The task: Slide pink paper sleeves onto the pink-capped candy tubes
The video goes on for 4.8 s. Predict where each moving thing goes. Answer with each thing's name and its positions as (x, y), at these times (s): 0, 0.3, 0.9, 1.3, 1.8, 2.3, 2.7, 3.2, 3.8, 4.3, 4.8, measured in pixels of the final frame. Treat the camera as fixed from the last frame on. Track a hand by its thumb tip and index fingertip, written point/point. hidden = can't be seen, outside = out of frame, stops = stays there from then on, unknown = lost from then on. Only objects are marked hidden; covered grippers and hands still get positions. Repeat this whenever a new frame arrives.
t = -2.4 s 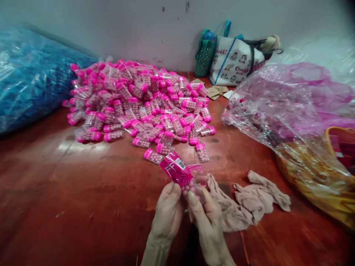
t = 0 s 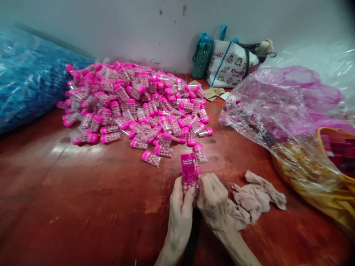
pink printed sleeve: (189, 168) (190, 168) (192, 167) (191, 168) (196, 170) (191, 171) (179, 177) (183, 179) (180, 177) (165, 184) (161, 183)
pink-capped candy tube: (190, 186) (190, 186) (191, 182) (190, 183) (192, 181) (189, 183) (182, 191) (184, 186) (182, 181) (168, 190) (166, 192)
left hand: (194, 188)/(193, 181) (192, 188)/(191, 177) (193, 184)/(190, 173) (190, 183)/(189, 174) (193, 182)/(194, 183) (185, 179)/(190, 175) (179, 175)/(181, 172) (185, 181)/(191, 179) (175, 174)/(180, 169) (163, 173)/(170, 170) (167, 177)/(173, 179)
right hand: (202, 182)/(193, 188) (199, 182)/(196, 190) (200, 182)/(196, 188) (198, 183)/(195, 191) (194, 177)/(189, 178) (190, 181)/(186, 184) (182, 199)/(183, 185) (188, 193)/(184, 186) (188, 190)/(183, 187) (177, 192)/(176, 195) (172, 191)/(171, 197)

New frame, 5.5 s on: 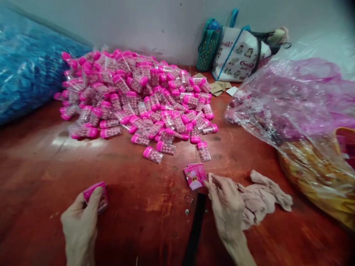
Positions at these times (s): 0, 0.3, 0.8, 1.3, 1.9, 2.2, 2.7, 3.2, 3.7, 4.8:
pink printed sleeve: (195, 176) (195, 176) (195, 176) (197, 171) (200, 171) (199, 165) (192, 162) (189, 166) (197, 166) (193, 164)
left hand: (101, 187)/(100, 187) (140, 188)/(132, 180) (222, 200)/(219, 198) (187, 181)/(187, 175) (193, 170)/(196, 176) (197, 163)/(197, 165) (192, 158)/(189, 157) (186, 159)/(181, 156) (189, 160)/(187, 165) (188, 163)/(185, 164)
right hand: (211, 184)/(211, 178) (228, 209)/(229, 198) (238, 201)/(231, 201) (198, 178)/(197, 182) (199, 179)/(204, 165) (198, 170)/(193, 173) (194, 162)/(191, 169) (194, 164)/(189, 169) (195, 164)/(193, 168) (196, 166)/(191, 170)

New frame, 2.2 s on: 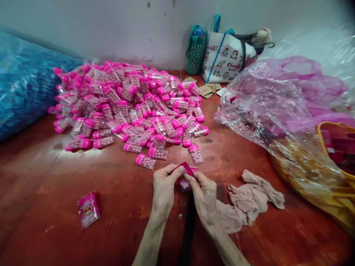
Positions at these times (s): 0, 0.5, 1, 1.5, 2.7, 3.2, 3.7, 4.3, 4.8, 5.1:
pink printed sleeve: (186, 171) (179, 167) (177, 172) (184, 171) (181, 170) (168, 167) (174, 172) (162, 171) (162, 170) (166, 169)
pink-capped candy tube: (196, 154) (196, 154) (196, 154) (196, 154) (196, 154) (196, 154) (196, 154) (200, 156) (178, 176) (184, 179)
left hand: (185, 168)/(185, 170) (180, 163)/(178, 162) (174, 164)/(171, 161) (177, 166)/(176, 170) (177, 168)/(174, 169) (163, 164)/(161, 167) (171, 166)/(170, 162) (154, 161)/(153, 162) (157, 162)/(156, 164) (162, 163)/(158, 162)
right hand: (187, 174)/(183, 178) (183, 167)/(181, 174) (183, 169)/(179, 174) (183, 169)/(183, 173) (184, 171)/(181, 175) (194, 173)/(187, 173) (176, 180)/(178, 189) (197, 158)/(197, 162) (182, 182)/(178, 180) (185, 181)/(180, 178)

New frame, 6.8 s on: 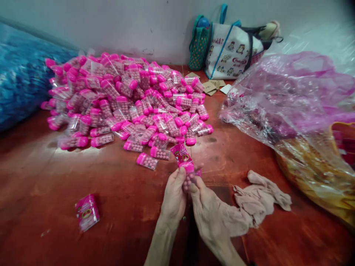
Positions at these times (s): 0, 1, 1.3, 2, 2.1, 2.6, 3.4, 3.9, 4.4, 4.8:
pink printed sleeve: (181, 154) (197, 156) (204, 158) (202, 157) (200, 157) (197, 154) (193, 153) (200, 156) (197, 155) (198, 165)
pink-capped candy tube: (189, 175) (194, 177) (197, 176) (195, 177) (193, 177) (192, 178) (192, 179) (196, 181) (196, 177) (205, 188)
left hand: (189, 167)/(197, 168) (203, 176)/(200, 173) (206, 180)/(204, 177) (201, 174)/(199, 174) (198, 174)/(196, 172) (194, 171)/(196, 172) (192, 171)/(193, 176) (197, 175)/(199, 176) (197, 174)/(196, 171) (199, 174)/(198, 169)
right hand: (194, 183)/(190, 178) (206, 172)/(199, 169) (204, 170)/(198, 168) (205, 171)/(195, 174) (201, 174)/(193, 176) (204, 176)/(197, 169) (208, 177)/(200, 180) (209, 171)/(208, 177) (205, 175)/(201, 173) (208, 181)/(204, 185)

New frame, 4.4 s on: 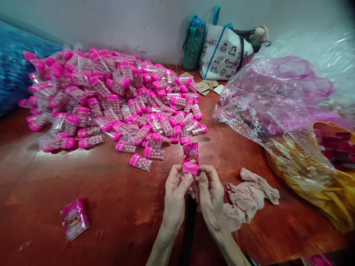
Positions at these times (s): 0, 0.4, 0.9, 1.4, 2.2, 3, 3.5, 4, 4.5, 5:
pink printed sleeve: (191, 154) (192, 164) (189, 174) (180, 176) (186, 180) (182, 174) (184, 176) (185, 174) (182, 176) (183, 178)
pink-capped candy tube: (190, 177) (198, 186) (201, 195) (207, 206) (209, 193) (198, 193) (194, 194) (198, 191) (197, 191) (198, 195)
left hand: (191, 174)/(191, 171) (193, 174)/(192, 168) (189, 173)/(187, 180) (176, 171)/(178, 171) (184, 175)/(185, 179) (179, 173)/(183, 183) (183, 174)/(186, 188) (197, 185)/(192, 180) (199, 184)/(195, 178) (201, 193)/(196, 186)
right hand: (199, 174)/(195, 172) (202, 180)/(198, 184) (198, 195)/(193, 194) (196, 202)/(199, 199) (199, 190)/(203, 186) (190, 189)/(187, 192) (184, 193)/(185, 198) (183, 195)/(190, 189) (183, 201)/(194, 169) (182, 208)/(192, 170)

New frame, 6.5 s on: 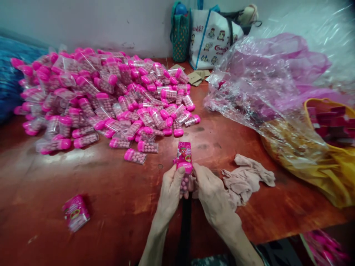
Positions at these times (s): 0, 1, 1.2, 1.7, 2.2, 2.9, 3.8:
pink printed sleeve: (185, 154) (183, 155) (182, 155) (167, 152) (167, 161) (169, 164) (176, 163)
pink-capped candy tube: (185, 177) (184, 177) (184, 177) (181, 170) (183, 179) (184, 182) (184, 184)
left hand: (183, 166)/(188, 177) (180, 162)/(190, 181) (180, 161)/(191, 177) (172, 164)/(178, 165) (173, 171)/(183, 172) (180, 174)/(191, 174) (176, 173)/(189, 180)
right hand: (198, 180)/(187, 169) (195, 169)/(187, 171) (196, 166)/(189, 173) (180, 176)/(181, 177) (185, 186)/(178, 182) (184, 188)/(179, 178) (182, 188)/(177, 180)

